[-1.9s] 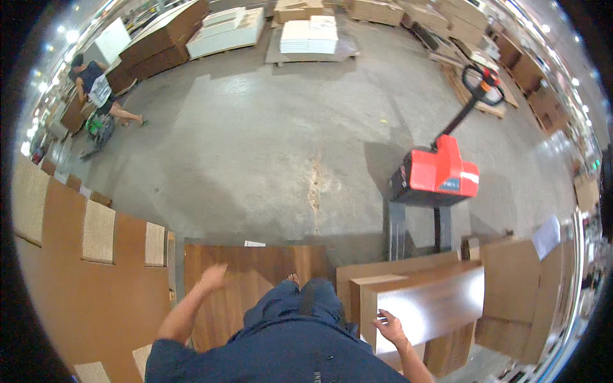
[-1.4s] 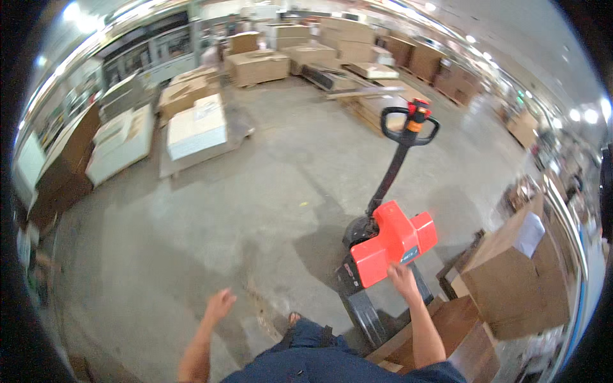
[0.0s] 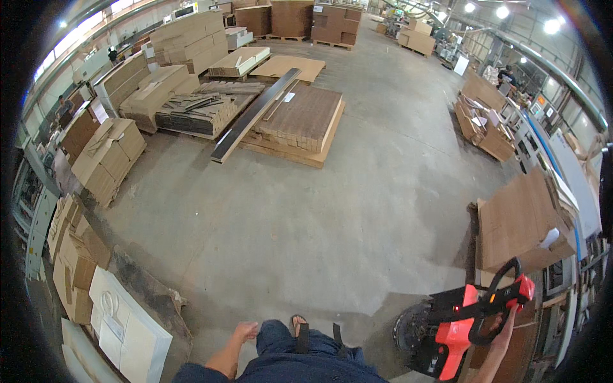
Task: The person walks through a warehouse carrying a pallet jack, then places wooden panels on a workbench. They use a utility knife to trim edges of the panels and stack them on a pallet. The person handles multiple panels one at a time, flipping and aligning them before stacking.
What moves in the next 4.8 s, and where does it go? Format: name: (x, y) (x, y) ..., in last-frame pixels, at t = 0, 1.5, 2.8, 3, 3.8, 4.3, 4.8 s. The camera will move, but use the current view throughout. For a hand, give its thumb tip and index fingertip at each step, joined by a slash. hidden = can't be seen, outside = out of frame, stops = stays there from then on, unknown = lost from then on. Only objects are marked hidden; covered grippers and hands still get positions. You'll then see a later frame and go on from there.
red electric pallet jack: (450, 330) (460, 303) (523, 192) (528, 157) (483, 95) (467, 80) (448, 55)
left hand: (257, 323)/(258, 328) (341, 127)/(337, 129) (397, 87)/(394, 91) (420, 81)/(415, 86) (400, 52)/(396, 55) (370, 37)/(369, 39) (360, 28)/(359, 30)
right hand: (500, 320)/(490, 326) (371, 224)/(367, 240) (511, 77)/(510, 82) (520, 74)/(519, 73) (484, 52)/(482, 59) (453, 44)/(451, 44) (438, 31)/(436, 31)

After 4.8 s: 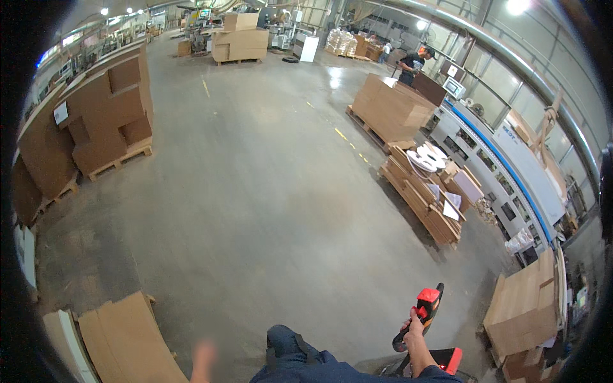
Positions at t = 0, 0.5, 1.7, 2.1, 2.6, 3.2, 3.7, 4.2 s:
red electric pallet jack: (433, 360) (371, 278) hidden hidden (68, 203) (34, 199) (28, 198) (28, 198)
left hand: (212, 342)/(212, 343) (167, 268)/(168, 271) (70, 247)/(73, 249) (56, 264)/(59, 267) (44, 288)/(46, 290) unknown
right hand: (415, 308)/(413, 319) (319, 212)/(318, 224) (85, 146)/(89, 147) (56, 162)/(59, 163) (38, 180)/(41, 181) unknown

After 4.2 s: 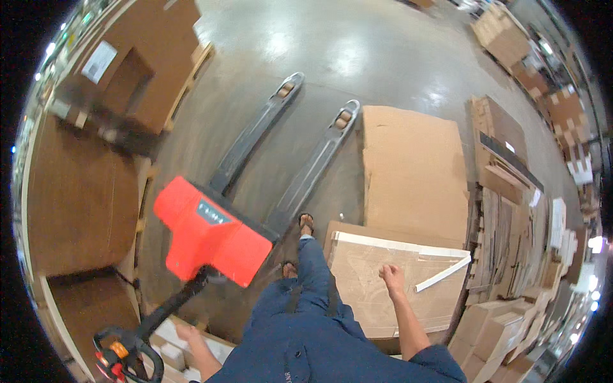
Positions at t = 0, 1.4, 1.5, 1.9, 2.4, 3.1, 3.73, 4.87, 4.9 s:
left hand: (177, 318)/(176, 320) (316, 26)/(311, 30) (322, 15)/(320, 17) (401, 30)/(399, 32) (444, 32)/(441, 32) (494, 55)/(492, 55) (511, 68)/(510, 69) (533, 90)/(532, 90) (534, 90)/(533, 90)
right hand: (385, 270)/(381, 271) (392, 114)/(386, 118) (388, 91)/(383, 97) (408, 76)/(402, 78) (453, 6)/(450, 7) (497, 27)/(495, 27) (515, 46)/(513, 45) (540, 74)/(540, 73) (540, 75)/(540, 74)

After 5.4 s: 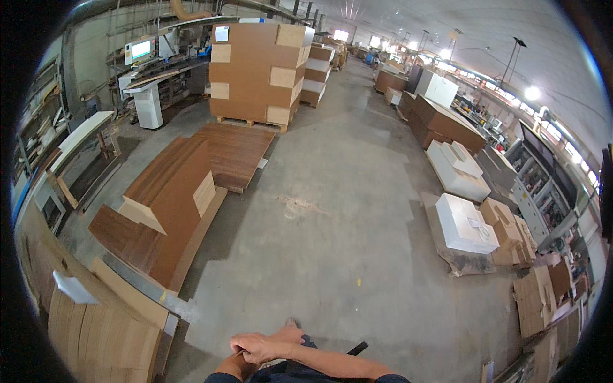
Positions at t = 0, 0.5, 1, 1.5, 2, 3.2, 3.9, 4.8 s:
left hand: (301, 342)/(300, 337) (267, 248)/(264, 250) (279, 193)/(277, 196) (265, 151)/(263, 155) (234, 172)/(233, 177) (170, 124)/(173, 125) (123, 143)/(125, 144) (95, 162)/(96, 161)
right hand: (246, 354)/(240, 349) (236, 229)/(230, 227) (252, 162)/(249, 160) (250, 127)/(248, 126) (242, 117)/(242, 119) (186, 98)/(186, 98) (127, 120)/(128, 120) (65, 145)/(67, 152)

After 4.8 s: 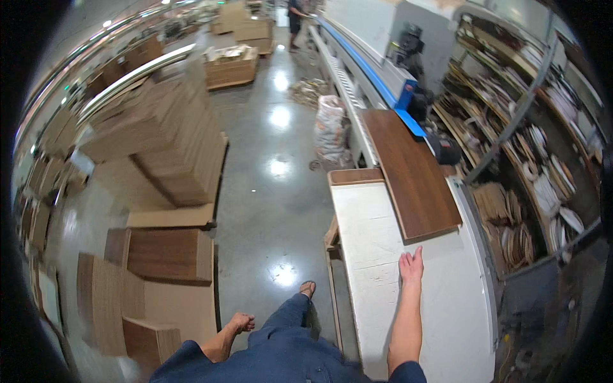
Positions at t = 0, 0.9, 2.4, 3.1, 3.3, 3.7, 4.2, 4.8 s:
dark brown wooden panel: (410, 174) (408, 256) (409, 338) (420, 319) (415, 315) (410, 314) (408, 314) (384, 256)
left hand: (254, 315)/(251, 318) (372, 252)/(379, 241) (378, 270)/(381, 252) (393, 284)/(390, 265) unknown
right hand: (420, 247)/(412, 253) (378, 332)/(373, 335) outside outside outside outside outside (420, 324)/(432, 329)

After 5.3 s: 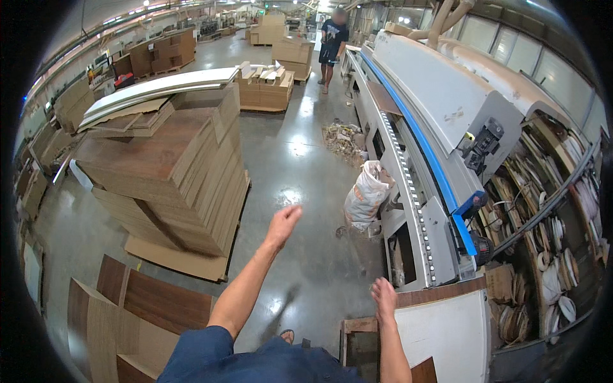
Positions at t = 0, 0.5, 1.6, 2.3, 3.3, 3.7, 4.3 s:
blue utility knife: hidden hidden hidden (337, 64) (367, 95) (331, 210) (340, 376)
left hand: (299, 210)/(301, 211) (288, 248)/(289, 254) (322, 114)/(321, 118) (335, 68)/(331, 74) (360, 97)/(363, 99) (323, 197)/(327, 211) (335, 362)/(344, 376)
right hand: (384, 281)/(380, 279) (360, 241)/(355, 244) (357, 148)/(353, 152) (348, 122)/(345, 125) (340, 169)/(337, 173) (332, 211)/(332, 213) outside/(336, 380)

